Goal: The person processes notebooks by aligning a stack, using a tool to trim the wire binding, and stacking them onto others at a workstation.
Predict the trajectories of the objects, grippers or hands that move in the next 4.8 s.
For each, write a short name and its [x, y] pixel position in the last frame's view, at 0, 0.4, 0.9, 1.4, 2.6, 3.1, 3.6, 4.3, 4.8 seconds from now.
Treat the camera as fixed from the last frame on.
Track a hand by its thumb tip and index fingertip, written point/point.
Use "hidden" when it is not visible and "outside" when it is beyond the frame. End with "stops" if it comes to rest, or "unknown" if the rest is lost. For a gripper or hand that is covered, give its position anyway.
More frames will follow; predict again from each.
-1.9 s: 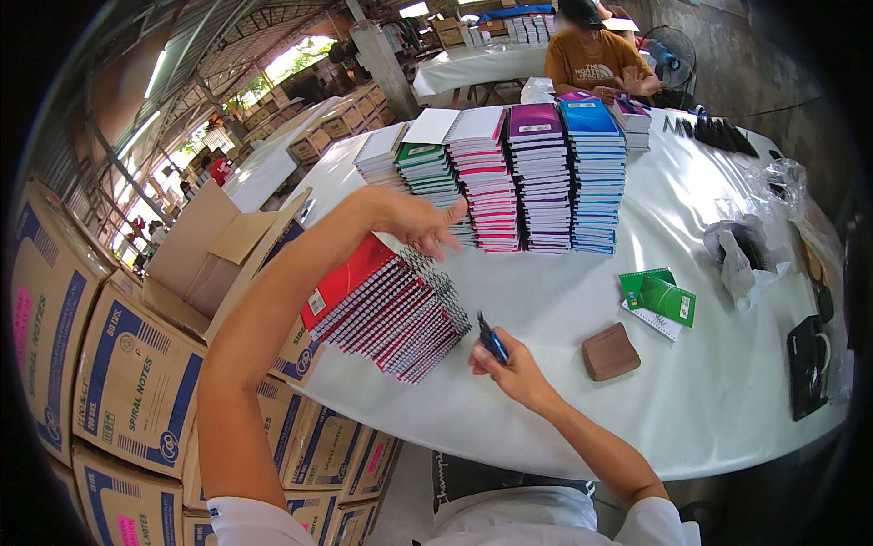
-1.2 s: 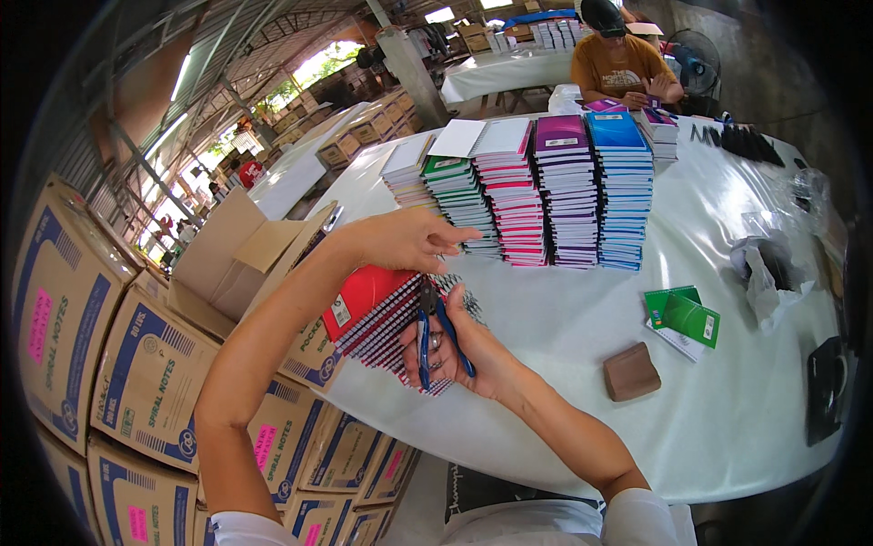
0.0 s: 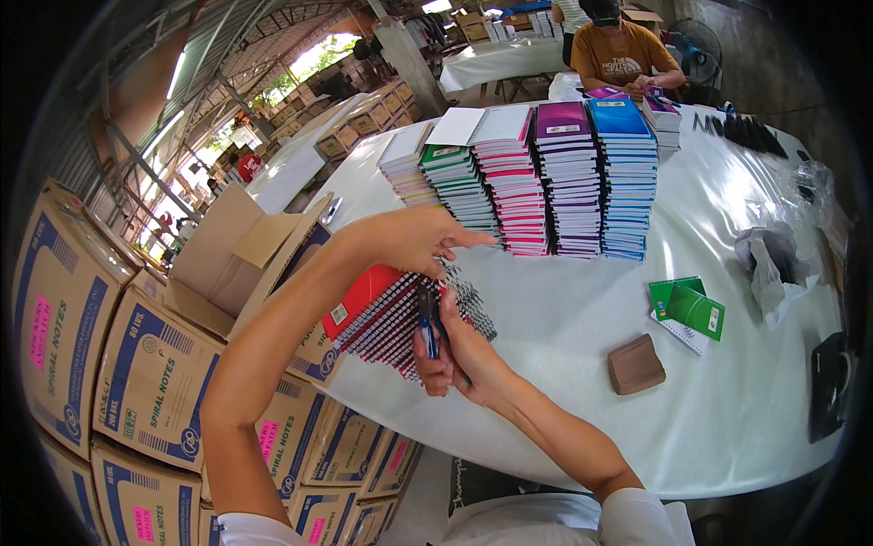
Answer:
blue-handled wire cutters: [430, 317] [434, 317] [442, 329] [446, 333] [453, 338] [452, 340] [449, 336] [459, 337] [461, 345]
left hand: [438, 278]/[495, 240] [440, 285]/[497, 253] [439, 282]/[482, 270] [445, 285]/[470, 280] [448, 296]/[471, 286] [445, 295]/[470, 284] [448, 298]/[467, 282] [455, 297]/[475, 291] [461, 305]/[478, 293]
right hand: [455, 289]/[419, 352] [460, 289]/[425, 352] [466, 294]/[421, 354] [468, 299]/[426, 358] [475, 309]/[435, 364] [472, 307]/[436, 364] [470, 300]/[442, 357] [479, 307]/[450, 360] [482, 309]/[446, 361]

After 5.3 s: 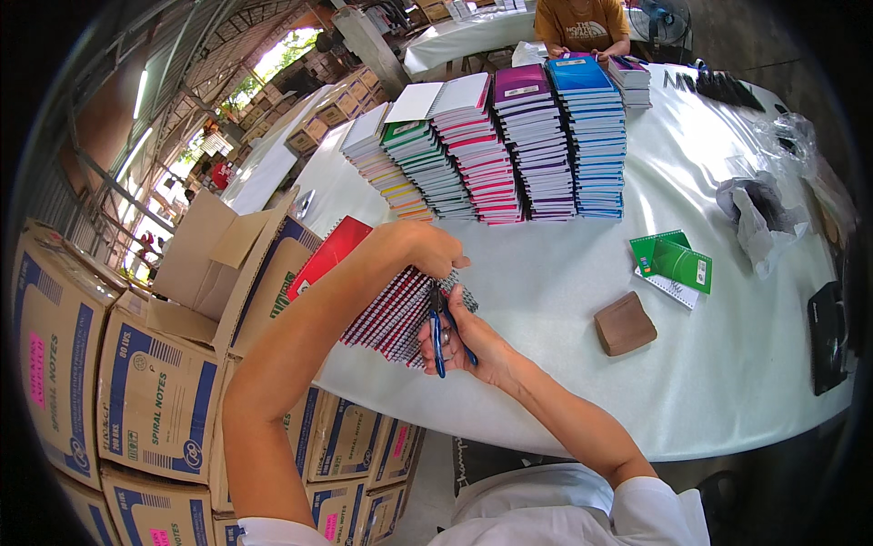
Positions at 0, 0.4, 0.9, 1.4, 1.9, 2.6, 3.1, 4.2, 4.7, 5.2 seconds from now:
blue-handled wire cutters: [441, 319] [442, 321] [442, 317] [441, 318] [445, 322] [450, 330] [449, 330] [449, 336] stops
left hand: [437, 279]/[460, 262] [433, 275]/[459, 265] [437, 282]/[458, 266] [436, 285]/[451, 270] [440, 289]/[456, 271] [445, 293]/[466, 275] [446, 295]/[465, 274] [446, 300]/[467, 280] stops
right hand: [458, 283]/[431, 338] [460, 287]/[428, 341] [459, 282]/[433, 334] [459, 286]/[430, 336] [462, 288]/[436, 338] [466, 292]/[436, 343] [467, 291]/[438, 341] [467, 301]/[446, 349] [466, 302]/[438, 351] [465, 302]/[445, 352]

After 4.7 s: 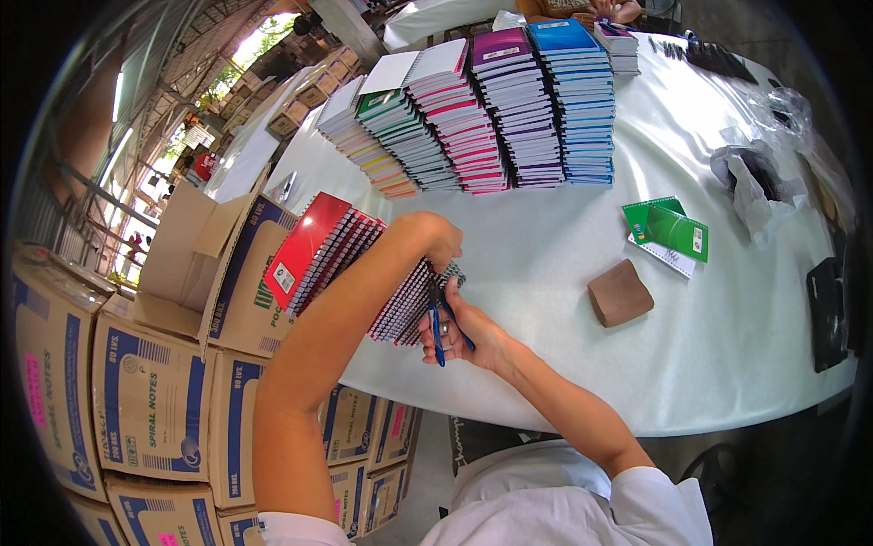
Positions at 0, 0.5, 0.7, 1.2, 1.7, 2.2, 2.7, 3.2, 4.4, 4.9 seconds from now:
blue-handled wire cutters: [439, 314] [441, 315] [444, 313] [451, 313] [449, 315] [452, 318] [452, 310] [453, 311] [455, 318] [454, 326]
left hand: [432, 273]/[455, 254] [431, 273]/[452, 257] [433, 275]/[449, 261] [442, 269]/[445, 264] [444, 274]/[445, 264] [445, 281]/[458, 268] [445, 283]/[459, 268] [448, 282]/[453, 269] stops
right hand: [453, 275]/[426, 328] [452, 275]/[433, 328] [456, 275]/[429, 326] [464, 274]/[436, 325] [461, 274]/[438, 324] [464, 278]/[440, 329] [463, 278]/[444, 325] [464, 279]/[442, 327] [466, 283]/[443, 330] [463, 290]/[442, 340]

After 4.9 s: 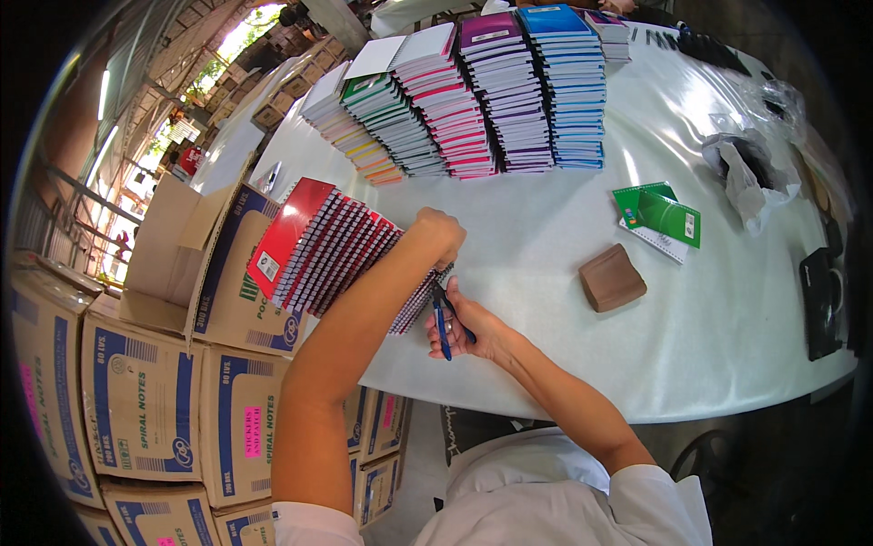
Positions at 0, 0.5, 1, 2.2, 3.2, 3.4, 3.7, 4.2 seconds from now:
blue-handled wire cutters: [443, 311] [446, 305] [447, 302] [453, 307] [452, 302] [452, 303] [453, 293] [453, 300]
right hand: [453, 275]/[432, 326] [455, 270]/[437, 319] [455, 271]/[444, 318] [460, 271]/[441, 321] [459, 268]/[440, 314] [459, 268]/[441, 315] [460, 265]/[451, 307] [459, 267]/[443, 312]

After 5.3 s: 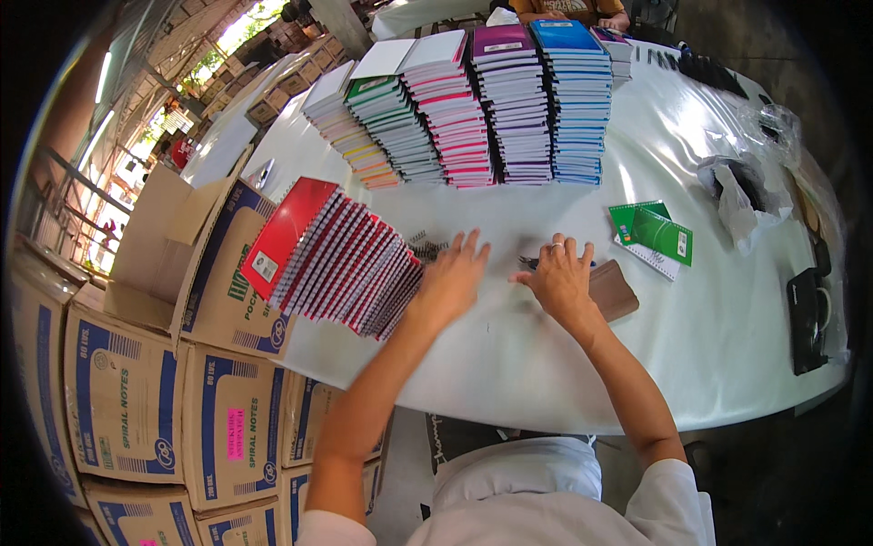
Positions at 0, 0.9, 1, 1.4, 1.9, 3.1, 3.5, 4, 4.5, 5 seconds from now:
blue-handled wire cutters: [537, 263] [555, 266] [555, 266] [555, 266] [555, 266] [555, 266] [552, 257] [528, 281] [444, 296] [438, 287]
stack of red spiral notebooks: [341, 262] [341, 262] [341, 262] [341, 262] [341, 262] [344, 255] [345, 246] [340, 249] [345, 244] [343, 243]
bunch of black wire clippings: [427, 248] [480, 342] [473, 345] [502, 326] [754, 160] hidden hidden hidden hidden hidden
left hand: [466, 273]/[482, 244] [470, 341]/[444, 311] [471, 348]/[449, 314] [494, 353]/[472, 313] [528, 346]/[517, 302] [389, 321]/[366, 301] [408, 316]/[345, 294] [411, 304]/[338, 296] stops
right hand: [513, 271]/[545, 251] [476, 365]/[452, 316] [480, 364]/[463, 327] [502, 337]/[494, 318] [741, 159]/[750, 156] [451, 293]/[430, 279] [560, 278]/[567, 252] [544, 298]/[531, 268] [463, 292]/[438, 281] [458, 285]/[438, 285]

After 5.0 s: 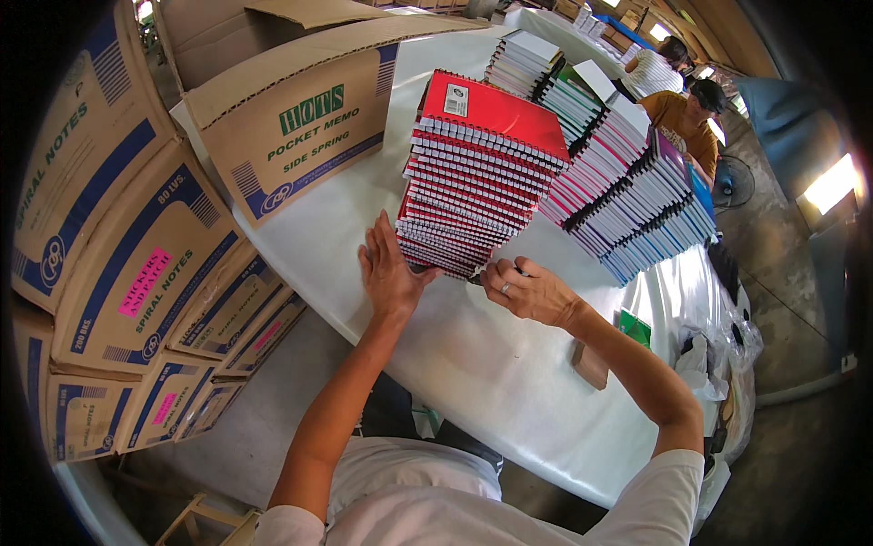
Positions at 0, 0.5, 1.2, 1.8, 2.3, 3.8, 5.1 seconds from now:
left hand: [436, 273]/[382, 214] [441, 271]/[382, 214] [447, 268]/[381, 211] [446, 266]/[381, 210] [447, 265]/[382, 210] [445, 258]/[377, 206] [450, 247]/[378, 198]
right hand: [506, 286]/[491, 275] [510, 286]/[491, 270] [512, 285]/[487, 271] [508, 287]/[492, 268] [507, 293]/[503, 281] [515, 282]/[505, 259] [530, 285]/[518, 263]

